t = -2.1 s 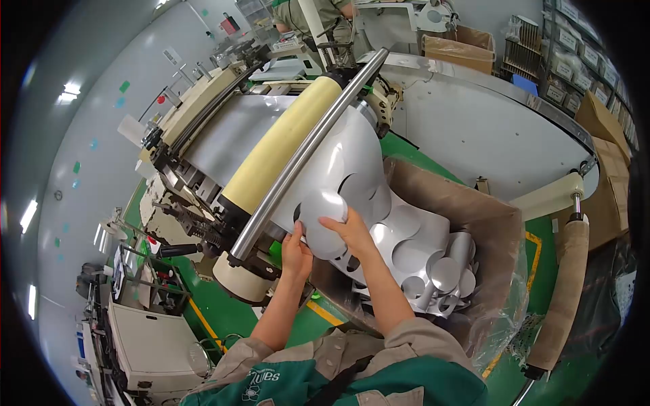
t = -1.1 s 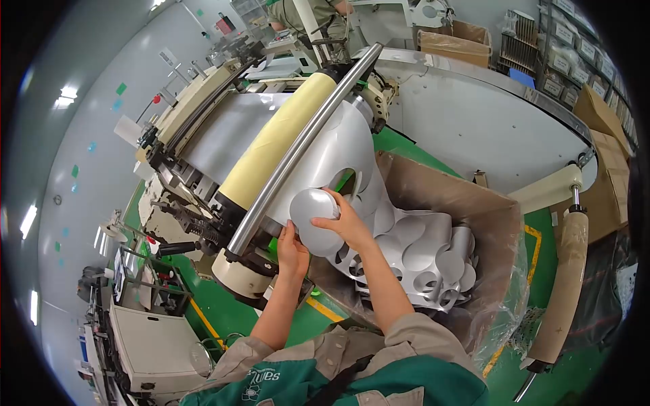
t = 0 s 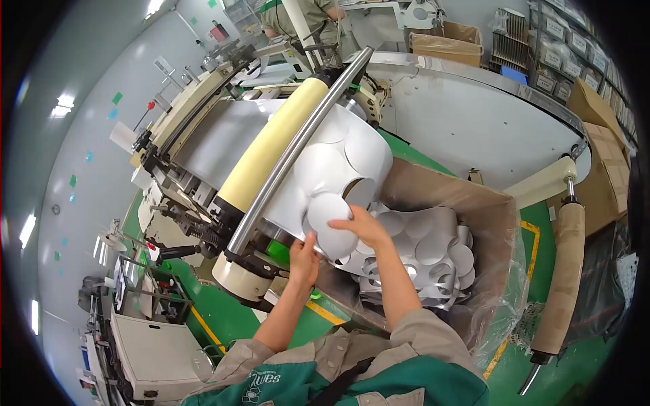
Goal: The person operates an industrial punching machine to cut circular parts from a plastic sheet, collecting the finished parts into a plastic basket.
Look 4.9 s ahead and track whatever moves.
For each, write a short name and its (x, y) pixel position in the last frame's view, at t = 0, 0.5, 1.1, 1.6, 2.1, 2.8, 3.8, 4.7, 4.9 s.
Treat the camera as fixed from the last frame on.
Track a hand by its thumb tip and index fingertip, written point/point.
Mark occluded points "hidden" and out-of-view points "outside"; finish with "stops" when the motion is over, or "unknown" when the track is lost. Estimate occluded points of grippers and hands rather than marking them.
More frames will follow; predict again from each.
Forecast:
stack of white plastic discs: (331, 224) (402, 226) (401, 242) (326, 227) (349, 219) (375, 226) (326, 218) (313, 222) (327, 224)
punched silver plastic sheet: (330, 173) (337, 185) (338, 189) (342, 173) (327, 181) (330, 180) (335, 168) (336, 174) (337, 174)
left hand: (311, 234)/(316, 231) (303, 225)/(306, 220) (301, 226)/(305, 220) (300, 229)/(307, 223) (296, 222)/(305, 217) (285, 217)/(292, 210) (294, 228)/(300, 220) stops
right hand: (333, 224)/(331, 214) (411, 226)/(404, 220) (408, 241)/(402, 236) (331, 222)/(328, 214) (350, 218)/(351, 211) (378, 224)/(376, 217) (326, 217)/(331, 207) (308, 222)/(315, 206) (330, 220)/(334, 208)

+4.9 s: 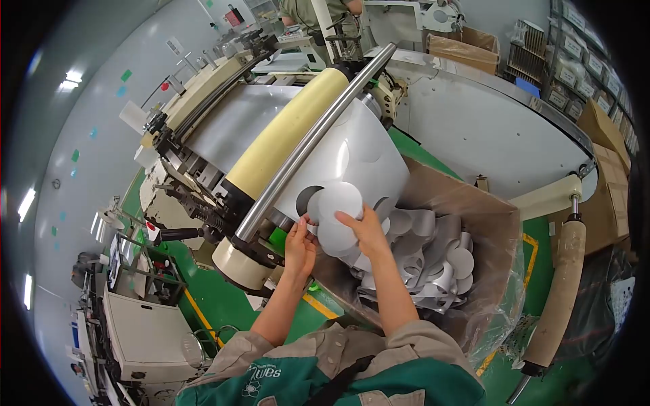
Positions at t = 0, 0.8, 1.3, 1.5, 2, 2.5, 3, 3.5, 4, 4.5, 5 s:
stack of white plastic discs: (336, 217) (334, 211) (364, 203) (327, 212) (397, 208) (336, 214) (364, 203) (350, 212) (347, 209) (414, 220) (326, 214)
punched silver plastic sheet: (350, 167) (354, 164) (342, 168) (354, 165) (343, 176) (345, 161) (336, 170) (338, 159) (341, 157) (340, 172) (354, 158)
left hand: (301, 220)/(310, 214) (305, 220)/(315, 214) (290, 208)/(297, 202) (306, 221)/(315, 217) (280, 206)/(290, 202) (308, 221)/(319, 215) (284, 205)/(291, 197) (299, 217)/(308, 210) (292, 213)/(299, 206) (287, 214)/(296, 207) (299, 217)/(307, 212)
right hand: (340, 213)/(344, 201) (335, 206)/(338, 196) (366, 202)/(369, 192) (325, 208)/(332, 194) (407, 205)/(403, 199) (338, 213)/(339, 205) (365, 202)/(366, 194) (355, 210)/(354, 203) (346, 209)/(350, 196) (419, 218)/(411, 213) (324, 212)/(336, 198)

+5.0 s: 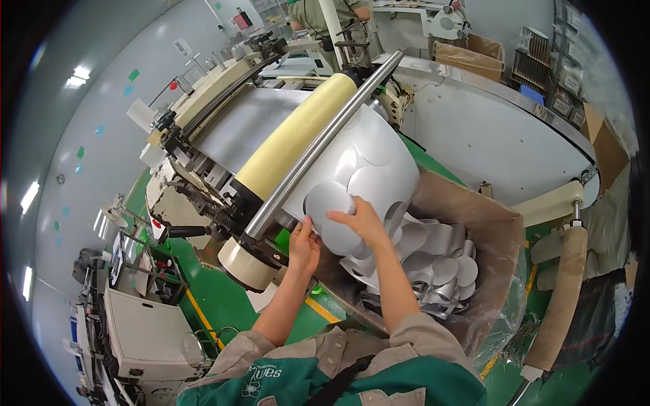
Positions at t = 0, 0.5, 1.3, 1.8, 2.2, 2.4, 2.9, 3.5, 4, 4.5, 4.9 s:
stack of white plastic discs: (333, 216) (394, 207) (406, 219) (359, 221) (354, 228) (398, 249) (428, 267) (420, 267) (423, 266) (405, 274) (397, 260)
punched silver plastic sheet: (361, 162) (351, 173) (354, 174) (363, 169) (355, 166) (346, 179) (346, 179) (346, 179) (346, 179) (342, 188) (347, 187)
left hand: (306, 218)/(314, 213) (288, 206)/(298, 200) (293, 205)/(303, 198) (318, 222)/(329, 214) (323, 230)/(334, 225) (256, 270)/(257, 264) (189, 229)/(183, 227) (189, 226)/(178, 224) (182, 237)/(177, 241) (339, 246)/(322, 242) (376, 266)/(380, 263)
right hand: (331, 214)/(343, 201) (397, 208)/(396, 200) (397, 219)/(396, 210) (341, 220)/(342, 209) (353, 227)/(355, 218) (401, 247)/(398, 238) (432, 268)/(432, 261) (426, 271)/(427, 267) (423, 270)/(424, 265) (409, 278)/(408, 269) (401, 265)/(401, 258)

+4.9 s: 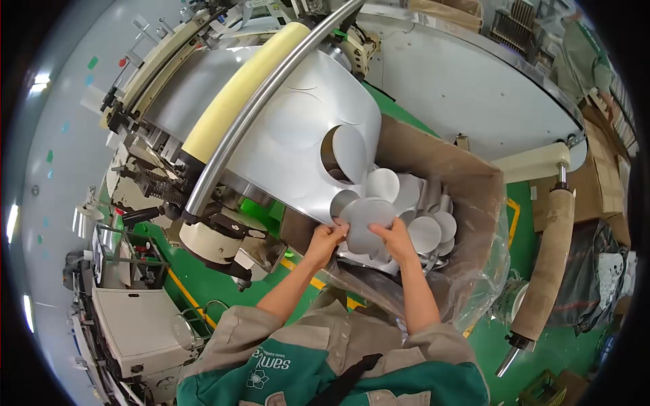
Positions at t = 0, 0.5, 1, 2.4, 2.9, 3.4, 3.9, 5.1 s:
stack of white plastic discs: (366, 223) (324, 186) (477, 224) (371, 391) (374, 379) (396, 357) (405, 354) (405, 354)
punched silver plastic sheet: (310, 142) (310, 128) (299, 146) stops
left hand: (345, 227)/(349, 223) (295, 193)/(299, 188) (287, 226)/(268, 218) (402, 288)/(401, 285) (401, 375)/(406, 369) (394, 362)/(408, 354) (328, 360)/(333, 351) (107, 227)/(107, 223)
right hand: (372, 224)/(372, 216) (321, 183)/(317, 173) (482, 226)/(473, 216) (393, 383)/(398, 381) (401, 386)/(404, 381) (414, 369)/(408, 368) outside (173, 216)/(174, 218)

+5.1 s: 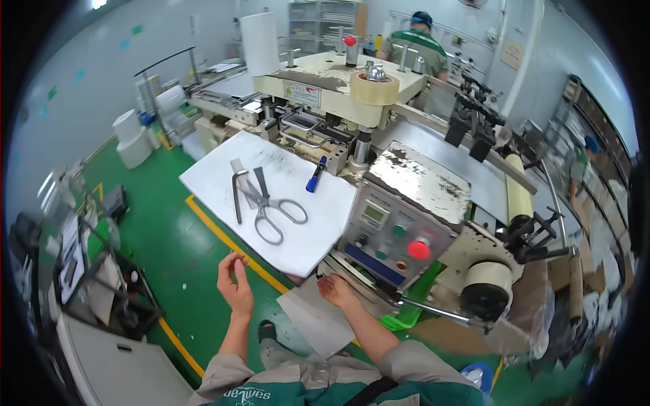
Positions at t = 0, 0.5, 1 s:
beige machine door panel: (357, 286) (367, 298) (342, 325)
left hand: (237, 262)/(237, 254) (237, 194)/(237, 185) (235, 197)/(226, 194)
right hand: (328, 274)/(324, 276) (321, 269)/(317, 263) (312, 327)/(309, 325)

